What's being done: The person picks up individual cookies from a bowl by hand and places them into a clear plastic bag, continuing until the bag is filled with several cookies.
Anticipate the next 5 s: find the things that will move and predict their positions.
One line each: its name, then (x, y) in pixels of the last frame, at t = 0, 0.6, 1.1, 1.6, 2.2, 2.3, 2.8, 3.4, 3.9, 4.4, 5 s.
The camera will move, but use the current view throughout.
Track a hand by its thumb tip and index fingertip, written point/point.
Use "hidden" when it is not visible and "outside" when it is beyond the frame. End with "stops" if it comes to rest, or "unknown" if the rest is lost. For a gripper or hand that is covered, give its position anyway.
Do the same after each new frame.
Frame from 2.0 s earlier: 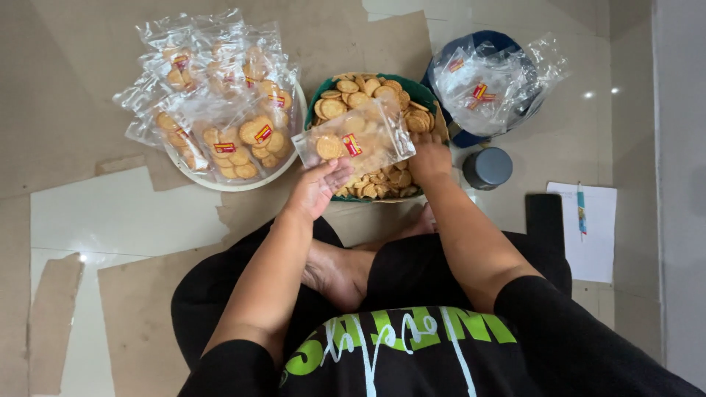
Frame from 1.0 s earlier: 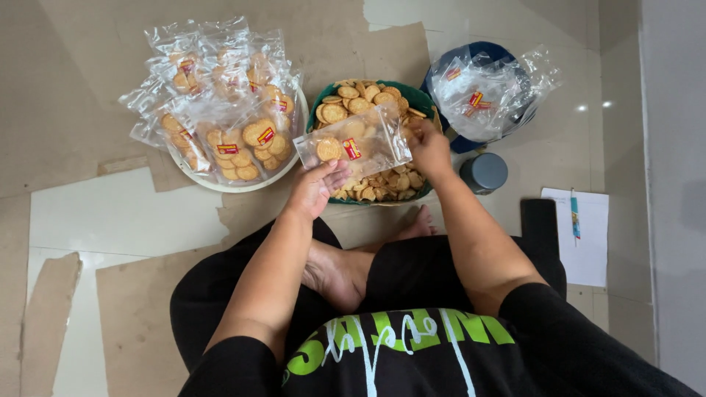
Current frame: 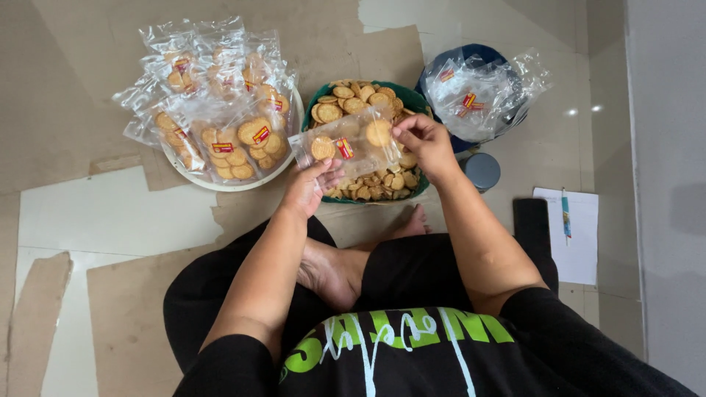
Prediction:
clear plastic bag with red label: (345, 147) (352, 154) (353, 159) (351, 157) (350, 157) (351, 157) (351, 156) (373, 183) (367, 177) (368, 177) (343, 130)
round golden cookie: (378, 132) (360, 164) (358, 163) (356, 162) (352, 165) (352, 166) (346, 167) (375, 198) (370, 194) (364, 207) (323, 163)
left hand: (330, 158)/(327, 161) (335, 164)/(331, 162) (337, 166)/(333, 166) (337, 164)/(335, 167) (328, 159)/(331, 165) (330, 159)/(333, 165) (325, 155)/(329, 164) (337, 157)/(357, 161) (370, 187)/(371, 176) (365, 200)/(366, 191) (304, 149)/(311, 141)
right hand: (394, 132)/(398, 129) (377, 171)/(368, 151) (376, 174)/(362, 150) (373, 172)/(364, 149) (374, 172)/(363, 156) (374, 173)/(361, 156) (372, 176)/(366, 158) (405, 188)/(383, 179) (374, 167)/(379, 161) (378, 162)/(383, 155) (407, 111)/(401, 99)

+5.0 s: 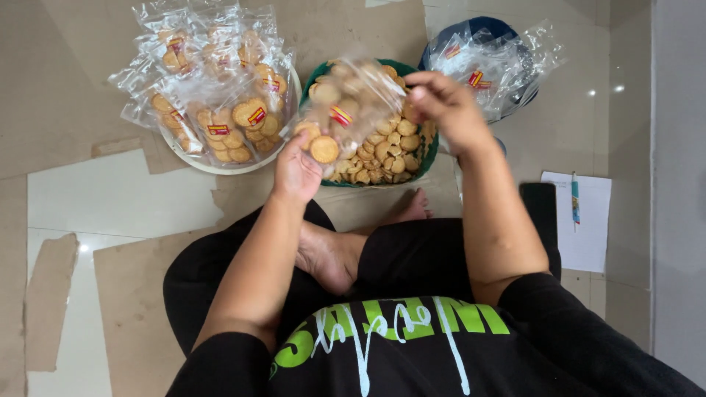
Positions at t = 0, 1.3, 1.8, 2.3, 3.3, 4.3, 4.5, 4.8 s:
clear plastic bag with red label: (345, 114) (329, 104) (356, 130) (355, 138) (358, 145) stops
round golden cookie: (324, 149) (316, 152) (329, 164) (327, 168) stops
round golden cookie: hidden (382, 136) (437, 106) (420, 110) (384, 144) (356, 153) (353, 148) (348, 147)
left hand: (304, 135)/(312, 126) (292, 132)/(298, 128) (326, 144)/(324, 134) (326, 149)/(327, 136) (333, 152)/(334, 139) (342, 154)/(335, 142) (345, 158)/(337, 142) (331, 141)/(335, 140)
right hand: (413, 94)/(407, 81) (388, 141)/(387, 136) (442, 106)/(453, 88) (423, 110)/(436, 97) (390, 161)/(394, 126) (380, 173)/(373, 162) (379, 171)/(371, 156) (375, 165)/(370, 145)

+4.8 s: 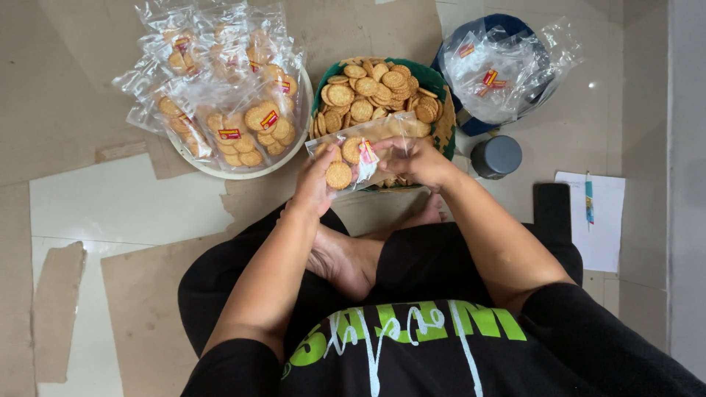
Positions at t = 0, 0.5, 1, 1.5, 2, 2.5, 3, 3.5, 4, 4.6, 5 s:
clear plastic bag with red label: (363, 151) (360, 152) (361, 151) (347, 132) (330, 124) (330, 127) (333, 129) (350, 141) (352, 146) (353, 150) (355, 154)
round golden cookie: (338, 174) (334, 175) (338, 175) (322, 168) (313, 166) (314, 171) (316, 170) (324, 175) (325, 177) (327, 179) (332, 181)
round golden cookie: (354, 150) (349, 149) (348, 148) (323, 138) (307, 137) (308, 140) (312, 141) (327, 146) (332, 148) (333, 150) (340, 153)
round golden cookie: hidden hidden hidden hidden hidden hidden (390, 137) (421, 110) (413, 115) (411, 123) (387, 158)
left hand: (337, 144)/(341, 143) (328, 144)/(334, 146) (343, 154)/(339, 149) (324, 147)/(320, 145) (308, 146)/(310, 148) (307, 149)/(311, 150) (310, 150)/(314, 150) (329, 152)/(324, 151) (330, 156)/(327, 154) (332, 160)/(327, 156) (341, 161)/(335, 153)
right hand: (382, 167)/(376, 147) (380, 167)/(370, 138) (383, 164)/(369, 143) (436, 119)/(426, 91) (409, 130)/(412, 124) (392, 148)/(395, 140) (400, 140)/(393, 130) (428, 118)/(441, 100) (417, 121)/(428, 103) (415, 127)/(418, 107) (388, 157)/(383, 136)

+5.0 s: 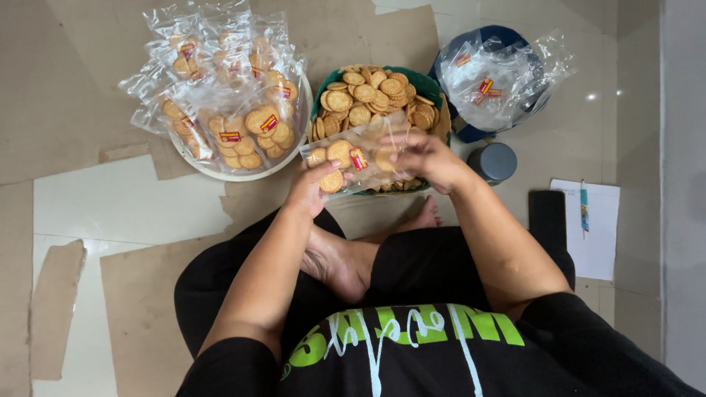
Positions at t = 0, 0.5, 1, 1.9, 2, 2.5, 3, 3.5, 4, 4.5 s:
clear plastic bag with red label: (355, 154) (360, 160) (360, 157) (363, 161) (363, 159) (366, 159) (363, 160) (359, 159) (331, 126) (326, 123)
round golden cookie: (331, 181) (336, 182) (334, 180) (335, 183) (335, 182) (340, 181) (337, 182) (332, 181) (309, 167) (307, 170)
round golden cookie: (340, 153) (346, 156) (346, 153) (347, 154) (348, 153) (352, 153) (349, 153) (343, 153) (307, 136) (303, 137)
round golden cookie: (387, 159) (379, 167) (371, 164) (358, 173) (358, 172) (364, 170) (360, 171) (352, 171) (320, 151) (316, 151)
left hand: (341, 161)/(335, 153) (349, 164)/(341, 152) (347, 160)/(341, 150) (346, 165)/(342, 155) (349, 162)/(345, 153) (349, 181)/(345, 156) (344, 182)/(341, 154) (346, 163)/(338, 147) (302, 138)/(305, 141) (293, 141)/(297, 146)
right hand: (388, 158)/(383, 138) (386, 177)/(376, 150) (382, 171)/(380, 150) (386, 174)/(378, 163) (387, 172)/(378, 159) (390, 162)/(383, 156) (382, 170)/(378, 163) (389, 173)/(375, 160) (427, 127)/(425, 117) (375, 171)/(370, 164)

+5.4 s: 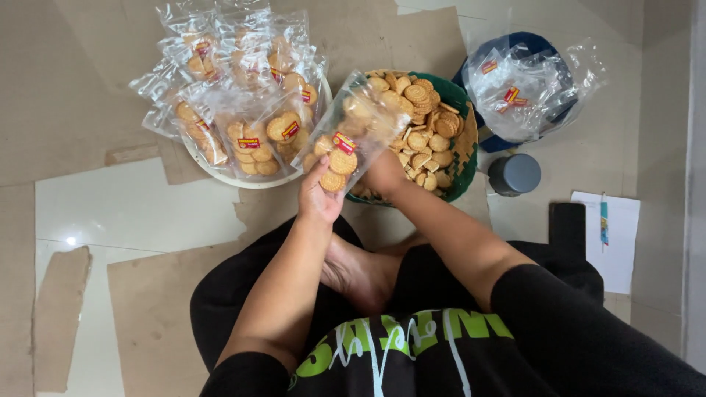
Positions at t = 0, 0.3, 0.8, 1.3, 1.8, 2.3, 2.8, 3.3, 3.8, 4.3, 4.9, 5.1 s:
clear plastic bag with red label: (351, 135) (351, 138) (370, 150) (373, 162) (376, 167) (377, 166) (380, 168) (380, 169) (380, 172) (374, 164) (348, 141) (354, 146)
round golden cookie: (332, 179) (332, 181) (341, 184) (344, 188) (345, 190) (349, 190) (353, 192) (352, 194) (352, 196) (348, 193) (326, 183) (329, 186)
round golden cookie: (325, 146) (327, 149) (346, 153) (352, 160) (356, 162) (360, 161) (363, 162) (363, 166) (362, 167) (354, 161) (323, 149) (329, 151)
round golden cookie: (343, 161) (342, 162) (357, 172) (362, 178) (364, 180) (368, 180) (372, 182) (371, 184) (370, 185) (364, 180) (337, 166) (342, 168)
round golden cookie: hidden (411, 136) (447, 129) (432, 139) (412, 160) (394, 160) (388, 159) (388, 161) (383, 164) (376, 156) (346, 141) (353, 145)
left hand: (322, 159)/(325, 152) (324, 160)/(325, 153) (344, 166)/(341, 156) (351, 172)/(345, 162) (356, 174)/(350, 165) (361, 175)/(353, 165) (367, 175)/(358, 167) (371, 183)/(360, 166) (367, 184)/(358, 170) (360, 176)/(352, 162) (323, 158)/(323, 158) (327, 161)/(327, 161)
right hand: (360, 151)/(361, 147) (426, 136)/(419, 131) (452, 129)/(464, 115) (434, 140)/(436, 120) (422, 158)/(423, 147) (420, 162)/(409, 150) (404, 174)/(399, 151) (406, 178)/(402, 165) (406, 178)/(403, 167) (409, 156)/(400, 141) (402, 170)/(403, 163) (404, 172)/(407, 157)

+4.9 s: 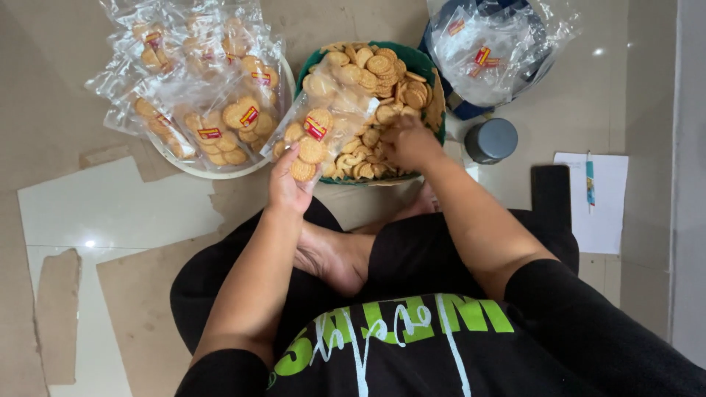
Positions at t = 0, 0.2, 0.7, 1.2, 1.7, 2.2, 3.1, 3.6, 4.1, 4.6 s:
clear plastic bag with red label: (321, 122) (327, 127) (326, 129) (337, 138) (341, 143) (342, 148) (360, 157) (378, 183) (370, 169) (334, 150)
round golden cookie: (302, 169) (306, 171) (307, 170) (311, 174) (314, 177) (315, 178) (332, 187) (369, 213) (362, 201) (350, 188)
round golden cookie: (296, 133) (302, 135) (302, 136) (311, 139) (316, 143) (323, 146) (339, 156) (335, 156) (331, 157) (327, 157)
round golden cookie: (312, 150) (318, 152) (318, 152) (324, 158) (328, 163) (333, 165) (350, 173) stops
round golden cookie: (319, 122) (326, 126) (327, 127) (337, 135) (343, 142) (351, 150) (364, 156) hidden hidden hidden
round golden cookie: hidden hidden (392, 107) (391, 103) (389, 115) (380, 146) (387, 150) (393, 178) (383, 173) (346, 148)
left hand: (295, 143)/(297, 143) (301, 145)/(302, 145) (306, 147)/(304, 145) (316, 153)/(312, 146) (321, 158)/(315, 148) (325, 159)/(318, 148) (319, 146)/(332, 147) (377, 211)/(373, 188) (373, 195)/(368, 178) (343, 168)/(339, 153)
right hand: (381, 148)/(383, 140) (384, 150)/(386, 133) (398, 116)/(398, 107) (390, 103)/(402, 86) (389, 111)/(395, 98) (370, 139)/(374, 131) (389, 155)/(383, 148) (395, 188)/(417, 176) (386, 174)/(386, 166) (388, 117)/(386, 102)

